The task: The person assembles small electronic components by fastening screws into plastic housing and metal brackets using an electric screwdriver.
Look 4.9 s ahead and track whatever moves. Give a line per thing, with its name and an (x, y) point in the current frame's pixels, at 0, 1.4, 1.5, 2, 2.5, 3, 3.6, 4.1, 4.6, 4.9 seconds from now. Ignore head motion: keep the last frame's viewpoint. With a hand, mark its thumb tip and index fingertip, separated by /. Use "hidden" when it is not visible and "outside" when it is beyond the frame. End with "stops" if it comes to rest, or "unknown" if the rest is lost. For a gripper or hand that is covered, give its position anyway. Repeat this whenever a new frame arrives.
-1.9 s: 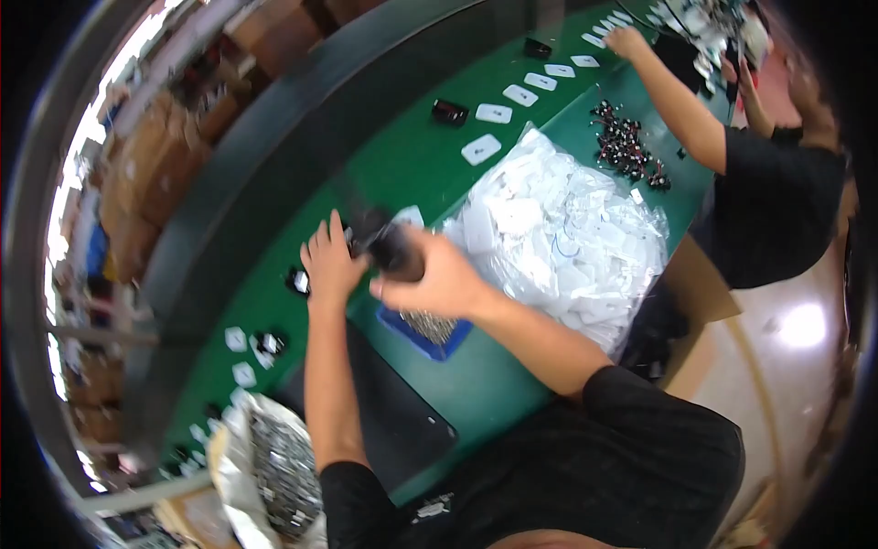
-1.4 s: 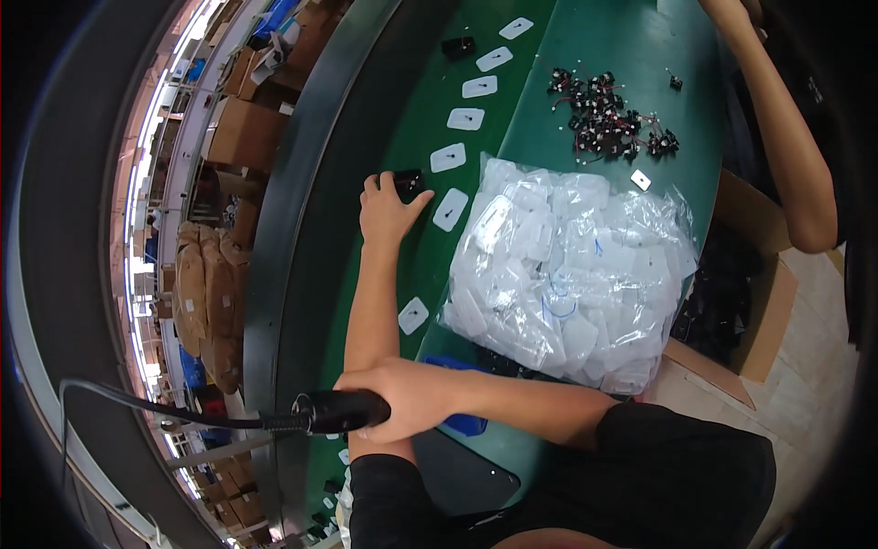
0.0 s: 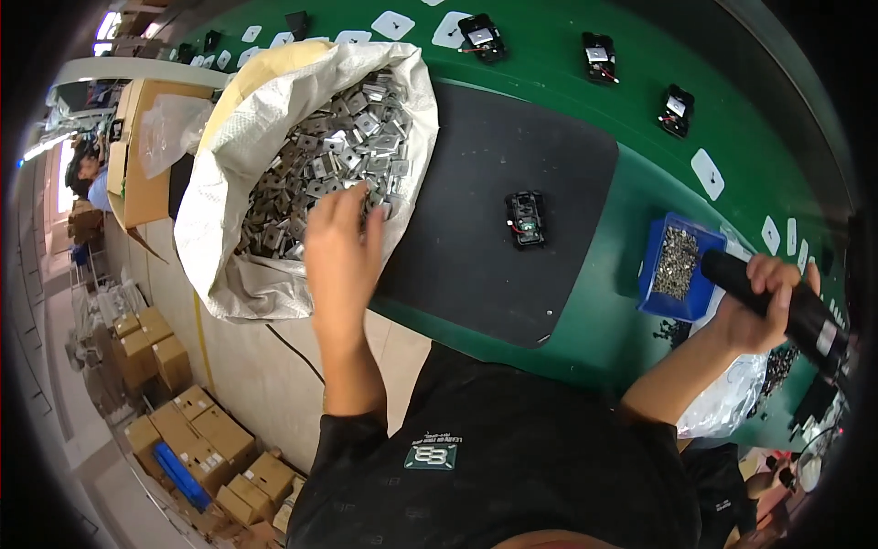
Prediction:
black electric screwdriver: (779, 298) (754, 352) (752, 352) (750, 373) (741, 410) (742, 405) (741, 388) (690, 305) (672, 278) (678, 276)
black plastic housing with wires: (525, 220) (514, 217) (514, 216) (531, 216) (531, 216) (531, 216) (531, 216) (530, 221) (538, 227) (542, 227)
square metal bracket: hidden (518, 215) (517, 212) (527, 209) (527, 209) (527, 209) (527, 209) (530, 210) (540, 216) (543, 217)
small silver screw: hidden hidden hidden hidden (669, 301) (660, 301) (660, 285) (551, 205) (521, 195) (517, 197)
left hand: (377, 209)/(363, 188) (511, 222)/(508, 213) (516, 216)/(511, 202) (543, 226)/(548, 193) (654, 307)/(671, 287) (653, 311)/(659, 293) (628, 318)/(639, 275) (529, 250)/(530, 186) (536, 254)/(540, 191) (538, 252)/(540, 191)
right hand: (783, 299)/(811, 259) (758, 355)/(799, 309) (757, 355)/(798, 306) (757, 395)/(801, 346) (752, 446)/(802, 409) (753, 436)/(802, 395) (747, 421)/(796, 371) (663, 320)/(723, 227) (623, 275)/(685, 188) (622, 275)/(685, 191)

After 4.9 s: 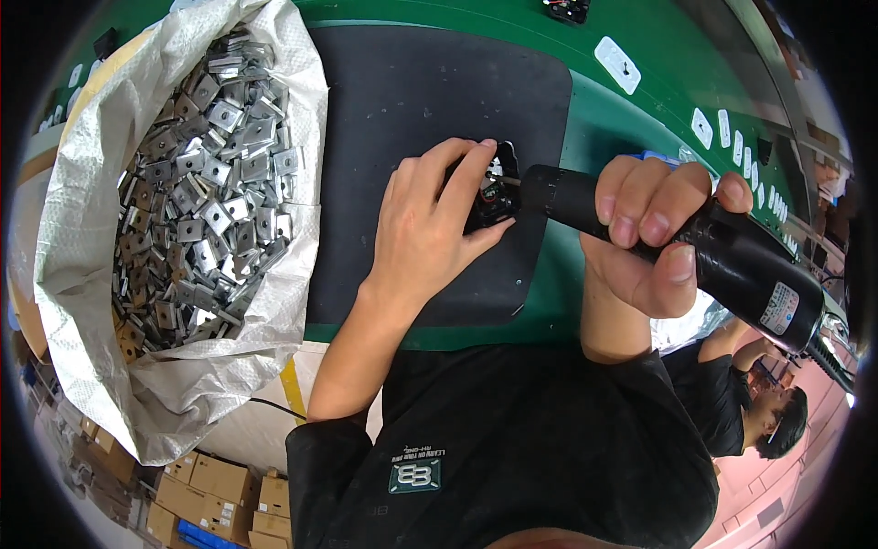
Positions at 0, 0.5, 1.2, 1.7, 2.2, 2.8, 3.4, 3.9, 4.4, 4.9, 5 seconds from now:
black electric screwdriver: (679, 236) (649, 244) (722, 133) (717, 151) (633, 146) (640, 142) stops
black plastic housing with wires: (491, 185) (476, 187) (637, 22) (626, 16) (607, 6) stops
square metal bracket: (491, 173) (476, 172) (624, 15) hidden hidden outside outside outside outside hidden hidden
white plastic cover: hidden hidden hidden hidden hidden (586, 322) (572, 305) (583, 290) (577, 281) (575, 268) (575, 268)
small black pin: hidden hidden hidden hidden hidden hidden (618, 276) (622, 297) (600, 288) (585, 285) (582, 284)
left hand: (492, 216)/(490, 145) (483, 215)/(482, 149) (630, 58)/(658, 7) (775, 88)/(764, 29) (648, 107)/outside (569, 327)/(587, 291) (562, 310)/(578, 284) (571, 300)/(589, 261) (567, 291)/(584, 272) (567, 296)/(576, 281) (567, 295)/(575, 282)
right hand: (678, 293)/(739, 180) (576, 270)/(645, 227) (720, 167)/(753, 155) (706, 199)/(722, 187) (697, 252)/(713, 246) (613, 326)/(616, 312) (620, 286)/(624, 281) (623, 306)/(628, 296) (598, 297)/(604, 291) (585, 295)/(594, 288) (587, 296)/(597, 288)

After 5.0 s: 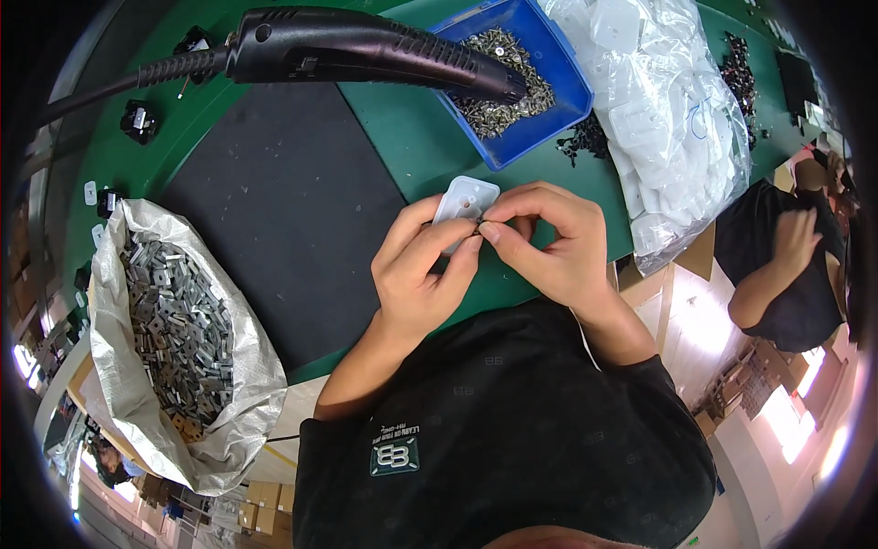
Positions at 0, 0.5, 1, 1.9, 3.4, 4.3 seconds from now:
white plastic cover: (465, 209) (462, 217) (465, 220) (463, 222) (465, 225) (313, 18)
small black pin: (479, 222) (480, 216) (480, 216) (475, 222) (461, 225) hidden
left hand: (477, 240)/(470, 225) (468, 232)/(446, 203) (468, 232)/(456, 202) (457, 232)/(449, 204) (450, 228)/(446, 208) (262, 48)/(255, 35)
right hand: (489, 232)/(494, 217) (496, 224)/(502, 215) (493, 223)/(501, 216) (488, 231)/(494, 226) (477, 233)/(482, 202) (702, 98)/(709, 89)

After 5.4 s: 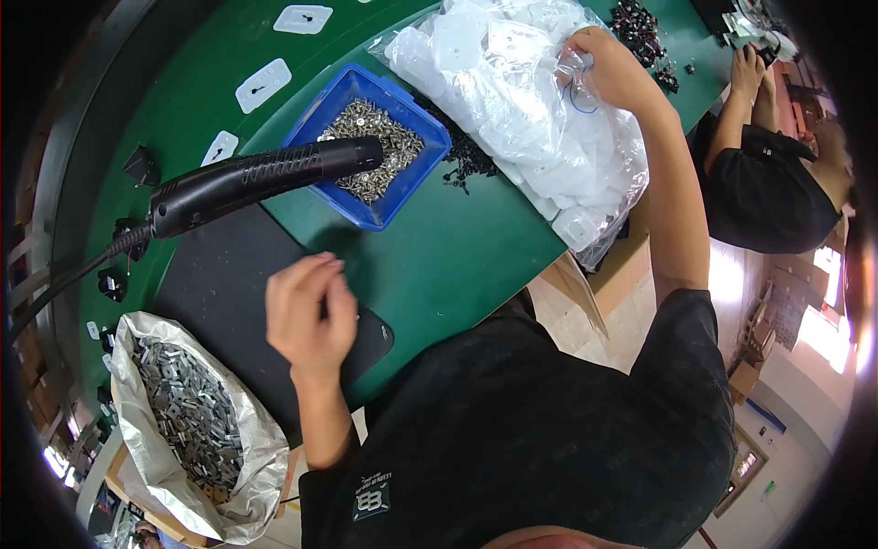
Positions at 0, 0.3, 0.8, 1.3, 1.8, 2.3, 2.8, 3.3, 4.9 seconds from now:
white plastic cover: hidden hidden hidden (474, 256) (420, 286) (420, 285) (413, 274) (407, 276) (344, 166)
blue bin of screws: (366, 147) (362, 148) (331, 196) (311, 199) stops
small black pin: hidden hidden hidden hidden hidden (474, 183) (423, 280) (417, 275) (369, 154)
left hand: (331, 276)/(332, 264) (383, 231)/(371, 215) (347, 267)/(336, 258) (413, 323)/(430, 260) (397, 289)/(405, 248) (414, 301)/(407, 264) (415, 289)/(414, 263) (414, 289)/(415, 270) (340, 184)/(337, 165)
right hand: (571, 76)/(569, 50) (565, 87)/(563, 55) (569, 77)/(559, 53) (494, 285)/(485, 276) (431, 169)/(423, 155) (466, 191)/(465, 181) (434, 278)/(427, 270) (427, 272)/(419, 264) (362, 181)/(355, 133)

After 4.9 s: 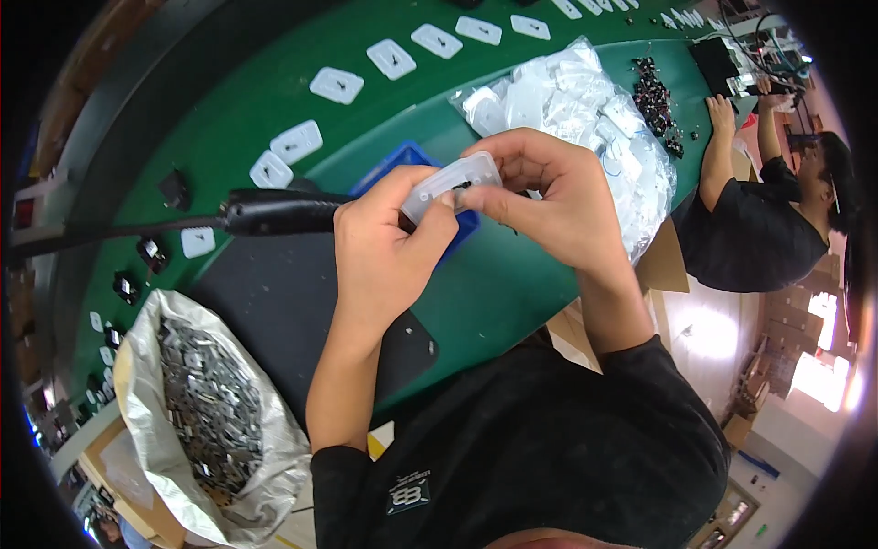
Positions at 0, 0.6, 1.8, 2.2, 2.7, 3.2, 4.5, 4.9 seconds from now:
white plastic cover: (451, 189) (402, 120) (371, 84) stops
white plastic cover: hidden hidden (482, 285) (435, 309) (458, 278) (454, 284) (458, 296) (454, 298)
small black pin: (461, 185) hidden (372, 82) stops
small black pin: hidden hidden hidden hidden (497, 267) (465, 291) (470, 291) (465, 296)
left hand: (447, 202)/(444, 187) (381, 196)/(338, 129) (474, 294)/(484, 272) (429, 305)/(412, 263) (454, 289)/(449, 257) (455, 298)/(437, 250) (467, 306)/(460, 272) (465, 307)/(465, 285)
right hand: (474, 201)/(471, 165) (425, 117)/(424, 96) (522, 309)/(516, 305) (492, 214)/(491, 203) (510, 276)/(508, 263) (484, 291)/(487, 282) stops

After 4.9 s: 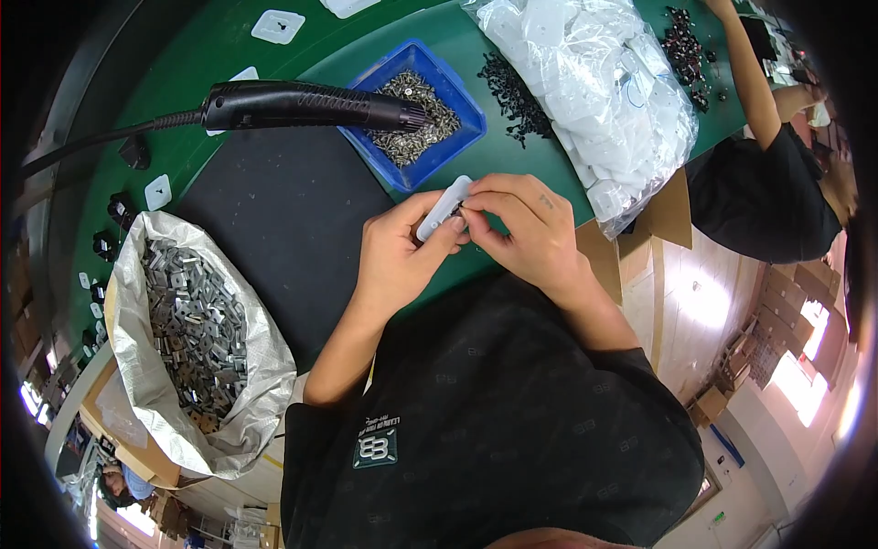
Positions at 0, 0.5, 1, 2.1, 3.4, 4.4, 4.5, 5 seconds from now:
white plastic cover: (443, 209) (445, 207) (450, 212) outside outside stops
white plastic cover: hidden hidden hidden hidden hidden (471, 180) (469, 190) (450, 195)
small black pin: (457, 209) (457, 207) (456, 212) hidden hidden outside stops
small black pin: hidden hidden hidden hidden hidden (498, 192) (488, 191) (465, 192)
left hand: (456, 220)/(458, 198) (454, 220)/(458, 202) (445, 220)/(452, 202) (401, 184)/(406, 173) (634, 89)/(615, 63) (471, 208)/(440, 167) (472, 214)/(445, 163) (454, 203)/(447, 170)
right hand: (474, 208)/(480, 202) (473, 208)/(478, 202) (461, 219)/(468, 186) outside (501, 169)/(504, 161) (509, 194)/(517, 180) (499, 200)/(507, 184) (477, 199)/(486, 189)

